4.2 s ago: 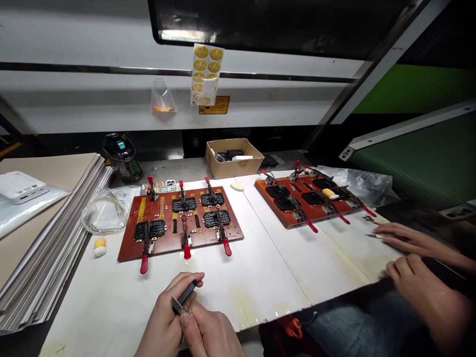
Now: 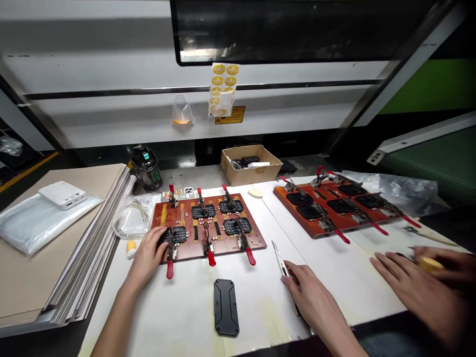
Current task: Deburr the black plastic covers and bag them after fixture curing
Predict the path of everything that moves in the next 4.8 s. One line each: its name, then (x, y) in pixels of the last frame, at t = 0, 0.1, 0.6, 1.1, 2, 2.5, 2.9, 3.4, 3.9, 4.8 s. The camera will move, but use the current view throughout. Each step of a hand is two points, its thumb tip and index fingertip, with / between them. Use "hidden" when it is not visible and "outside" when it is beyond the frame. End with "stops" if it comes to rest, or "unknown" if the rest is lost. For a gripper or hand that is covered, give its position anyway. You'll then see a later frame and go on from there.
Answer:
black plastic cover: (226, 307) (226, 307) (226, 307) (227, 302) (214, 304) (223, 298) (219, 307) (212, 313) (204, 319) (193, 305)
yellow and white sponge applicator: (131, 249) (131, 249) (131, 249) (131, 249) (138, 274) (255, 291) (258, 301) (240, 308) (240, 304) (215, 281)
left hand: (165, 239)/(169, 227) (165, 240)/(169, 228) (165, 241)/(168, 228) (160, 239)/(163, 226) (147, 279)/(137, 261) (223, 315)/(216, 280) (222, 312)/(211, 282) unknown
right hand: (287, 271)/(285, 263) (285, 271)/(283, 262) (244, 289)/(240, 277) (231, 286)/(229, 273) (224, 298)/(218, 296) (244, 286)/(243, 293) (251, 289)/(251, 305) (228, 301)/(230, 309) (230, 297)/(234, 307) (253, 250)/(257, 270)

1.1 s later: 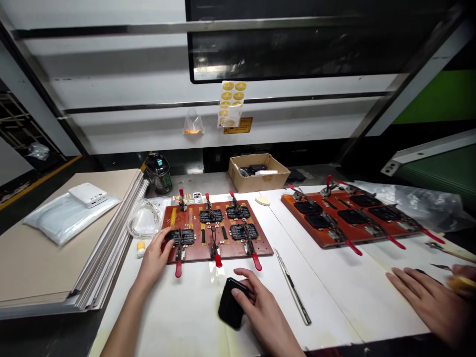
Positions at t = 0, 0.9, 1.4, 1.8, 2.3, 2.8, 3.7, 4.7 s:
black plastic cover: (233, 303) (220, 304) (228, 301) (224, 309) (218, 313) (210, 318) (200, 306) (200, 306)
yellow and white sponge applicator: (141, 248) (149, 271) (261, 296) (264, 306) (246, 312) (246, 308) (221, 285) (221, 285)
black plastic cover: (244, 232) (244, 232) (244, 232) (244, 232) (244, 232) (244, 232) (248, 232) (231, 202)
left hand: (170, 239)/(172, 227) (158, 274)/(149, 258) (228, 318)/(222, 283) (227, 313)/(217, 284) unknown
right hand: (236, 287)/(235, 275) (230, 298)/(223, 297) (250, 287)/(248, 297) (256, 292)/(256, 309) (234, 300)/(235, 310) (235, 297)/(240, 309) (259, 255)/(263, 275) (239, 212)/(235, 212)

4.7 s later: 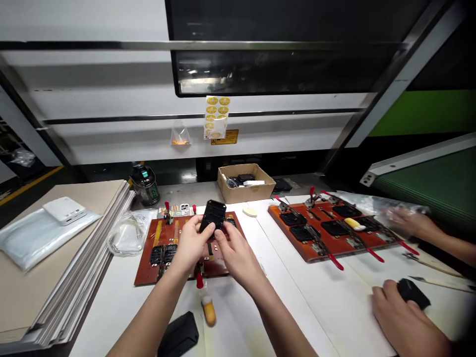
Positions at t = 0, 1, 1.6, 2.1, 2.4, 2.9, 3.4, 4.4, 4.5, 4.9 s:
black plastic cover: (179, 336) (179, 336) (179, 336) (179, 336) (179, 336) (179, 336) (182, 336) outside outside outside
yellow and white sponge applicator: (208, 310) (208, 310) (208, 310) (208, 310) (208, 310) (208, 310) (215, 306) (239, 329) (240, 333) (245, 336)
black plastic cover: (213, 217) (168, 231) stops
left hand: (214, 222)/(214, 219) (161, 231)/(161, 222) (162, 232)/(163, 222) (162, 232)/(161, 220) (162, 233)/(160, 222) (154, 255)/(151, 245) (187, 347)/(183, 306) outside/(222, 333) outside/(220, 329) (203, 331)/(228, 340)
right hand: (217, 230)/(215, 229) (171, 225)/(176, 220) unknown

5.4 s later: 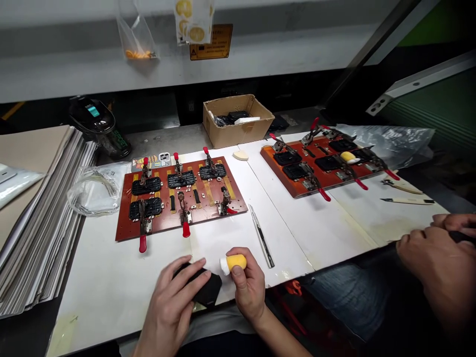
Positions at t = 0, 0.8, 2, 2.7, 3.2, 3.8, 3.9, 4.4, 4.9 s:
black plastic cover: (202, 286) (176, 274) (175, 275) (178, 280) stops
yellow and white sponge applicator: (234, 264) (227, 263) (189, 274) (201, 279) (192, 253) (193, 267) (190, 273) (206, 300) (206, 291)
left hand: (192, 286)/(210, 272) (161, 291)/(161, 259) (180, 292)/(168, 251) (182, 301)/(170, 254) stops
right hand: (235, 263)/(229, 256) (225, 263)/(222, 257) (189, 284)/(183, 269) (195, 291)/(191, 290) (193, 262)/(189, 260) (190, 281)/(184, 273) (191, 283)/(182, 271) (201, 304)/(195, 301) (201, 303)/(196, 300)

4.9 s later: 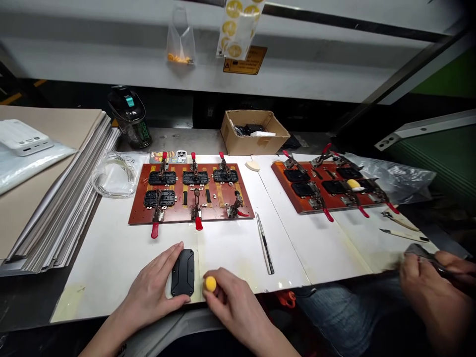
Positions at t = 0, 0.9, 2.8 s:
yellow and white sponge applicator: (210, 284) (193, 265) (114, 205)
left hand: (182, 288)/(181, 244) (182, 289)/(183, 246) (118, 220)/(91, 210)
right hand: (206, 292)/(202, 289) (197, 280)/(192, 268) (268, 297)/(269, 291)

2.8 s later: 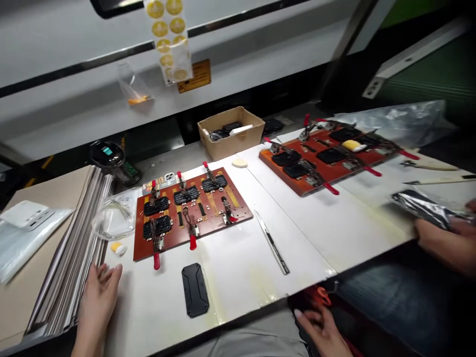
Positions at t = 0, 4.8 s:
left hand: (122, 262)/(100, 259) (119, 217)/(121, 217)

